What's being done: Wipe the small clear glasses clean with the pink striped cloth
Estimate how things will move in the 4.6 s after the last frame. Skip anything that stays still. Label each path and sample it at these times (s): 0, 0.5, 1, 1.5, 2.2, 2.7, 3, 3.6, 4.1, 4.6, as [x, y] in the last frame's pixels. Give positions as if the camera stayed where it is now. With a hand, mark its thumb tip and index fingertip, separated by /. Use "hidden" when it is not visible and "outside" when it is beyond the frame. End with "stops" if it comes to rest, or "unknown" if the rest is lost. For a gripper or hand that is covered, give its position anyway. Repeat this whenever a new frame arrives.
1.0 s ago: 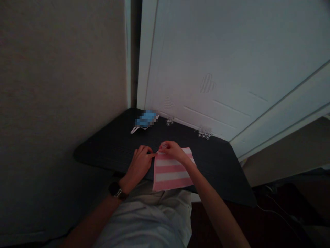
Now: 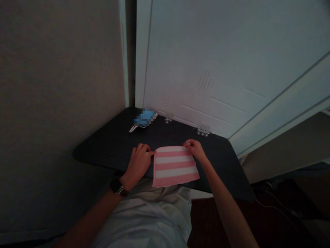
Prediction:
small clear glass: [189, 145] [176, 143] [160, 148] [177, 149] [198, 148] [166, 153] [165, 153] [195, 154] [193, 154] [166, 156]
left hand: [151, 156]/[157, 154] [150, 157]/[158, 153] [149, 159]/[156, 157] [149, 160]/[156, 158] [153, 159]/[158, 157] [154, 163]/[161, 161] [155, 164]/[161, 162] [155, 163]/[159, 163] [154, 163]/[160, 160] [153, 168]/[161, 166]
right hand: [185, 145]/[184, 146] [172, 144]/[171, 145] [157, 150]/[155, 150] [174, 150]/[173, 151] [193, 148]/[192, 149] [165, 152]/[165, 156] [163, 153]/[162, 154] [192, 154]/[190, 156] [191, 155]/[190, 157] [164, 157]/[163, 159]

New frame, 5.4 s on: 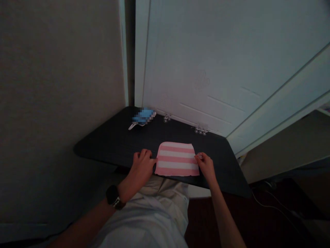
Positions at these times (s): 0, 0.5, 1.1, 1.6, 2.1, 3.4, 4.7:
small clear glass: [200, 158] [168, 156] [173, 159] [194, 161] [165, 164] [167, 157] [168, 151]
left hand: [151, 163]/[158, 162] [153, 164]/[160, 164] [150, 167]/[159, 165] [151, 166]/[159, 165] [153, 170]/[159, 172] [152, 169]/[159, 167] [151, 166]/[161, 160]
right hand: [197, 157]/[196, 159] [165, 157]/[165, 160] [172, 160]/[172, 163] [189, 160]/[189, 164] [163, 164]/[162, 168] [164, 158]/[163, 160] [165, 151]/[165, 154]

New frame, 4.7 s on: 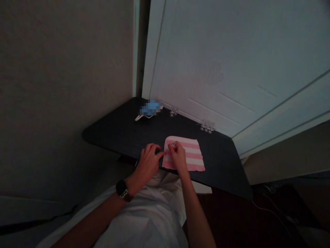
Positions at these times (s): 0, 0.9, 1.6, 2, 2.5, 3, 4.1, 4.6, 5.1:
pink and white striped cloth: [183, 154] [183, 154] [184, 158] [184, 157] [184, 158] [201, 159] [179, 161] stops
small clear glass: [173, 145] [198, 151] [185, 147] [170, 146] [175, 147] [201, 150] [168, 149] [168, 149] [203, 152]
left hand: [157, 158]/[166, 153] [157, 159]/[167, 154] [157, 159]/[167, 155] [157, 158]/[166, 154] [159, 156]/[164, 154] [163, 159]/[173, 153] [154, 158]/[161, 157] stops
right hand: [171, 145]/[170, 148] [194, 151]/[193, 152] [182, 147]/[182, 151] [168, 145]/[167, 147] [174, 146]/[173, 149] [199, 150]/[198, 152] [166, 149]/[165, 153] [165, 149]/[164, 151] [200, 152]/[199, 154]

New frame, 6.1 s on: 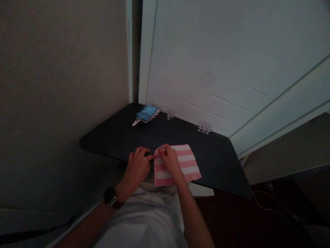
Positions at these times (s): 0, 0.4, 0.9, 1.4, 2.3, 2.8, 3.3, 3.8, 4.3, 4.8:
small clear glass: [163, 149] [197, 149] [164, 146] [177, 145] [181, 143] [189, 144] [169, 147] [163, 149] [198, 146] [165, 150]
left hand: [148, 161]/[156, 158] [149, 161]/[158, 158] [151, 160]/[159, 154] [150, 160]/[159, 153] [152, 160]/[159, 153] [152, 160]/[161, 153] [150, 159]/[158, 157] [148, 159]/[157, 155] [148, 159]/[158, 154] [149, 160]/[158, 157]
right hand: [162, 149]/[161, 151] [194, 148]/[193, 151] [162, 145]/[161, 147] [175, 145]/[174, 146] [180, 142]/[178, 144] [186, 144]/[185, 145] [168, 146]/[167, 149] [162, 148]/[161, 149] [196, 144]/[195, 146] [163, 149]/[163, 152]

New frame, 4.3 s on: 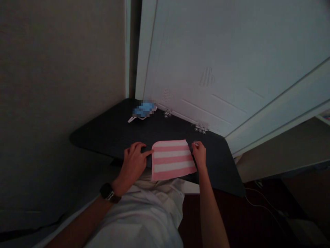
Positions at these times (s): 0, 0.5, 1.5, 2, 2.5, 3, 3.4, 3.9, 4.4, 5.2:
small clear glass: [195, 145] [162, 148] [179, 150] [162, 154] [201, 153] [170, 155] [164, 157] [198, 159] [202, 159] [190, 189]
left hand: [144, 157]/[154, 151] [145, 157]/[154, 155] [146, 159]/[157, 156] [148, 160]/[155, 161] [149, 160]/[156, 160] [150, 163]/[156, 165] [151, 164]/[156, 167] [152, 164]/[158, 167] [160, 173]/[165, 167] [161, 163]/[161, 162]
right hand: [193, 143]/[192, 144] [160, 147]/[159, 149] [176, 149]/[176, 153] [160, 155]/[159, 156] [198, 153]/[198, 154] [167, 157]/[168, 160] [160, 158]/[161, 161] [194, 158]/[193, 159] [199, 157]/[198, 158] [192, 178]/[187, 178]

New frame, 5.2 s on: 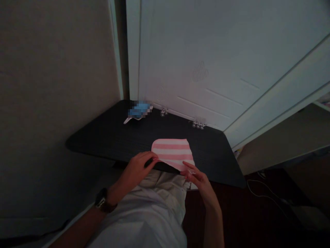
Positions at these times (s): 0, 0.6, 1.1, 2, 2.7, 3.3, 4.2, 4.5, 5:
pink and white striped cloth: [173, 152] [173, 155] [174, 156] [169, 161] stops
small clear glass: [188, 184] [200, 181] [193, 143] [180, 151] [156, 141] [154, 142] [160, 144] [155, 147] [194, 146]
left hand: [157, 161]/[158, 160] [156, 155]/[158, 155] [154, 142]/[156, 140] [150, 158]/[153, 154] [149, 159]/[151, 150] stops
right hand: [189, 174]/[184, 174] [204, 171]/[199, 168] [193, 140]/[190, 141] [177, 151]/[175, 151] [154, 141]/[152, 140] [153, 145]/[150, 142] [157, 146]/[156, 144] [152, 150]/[150, 147] [191, 148]/[189, 146]

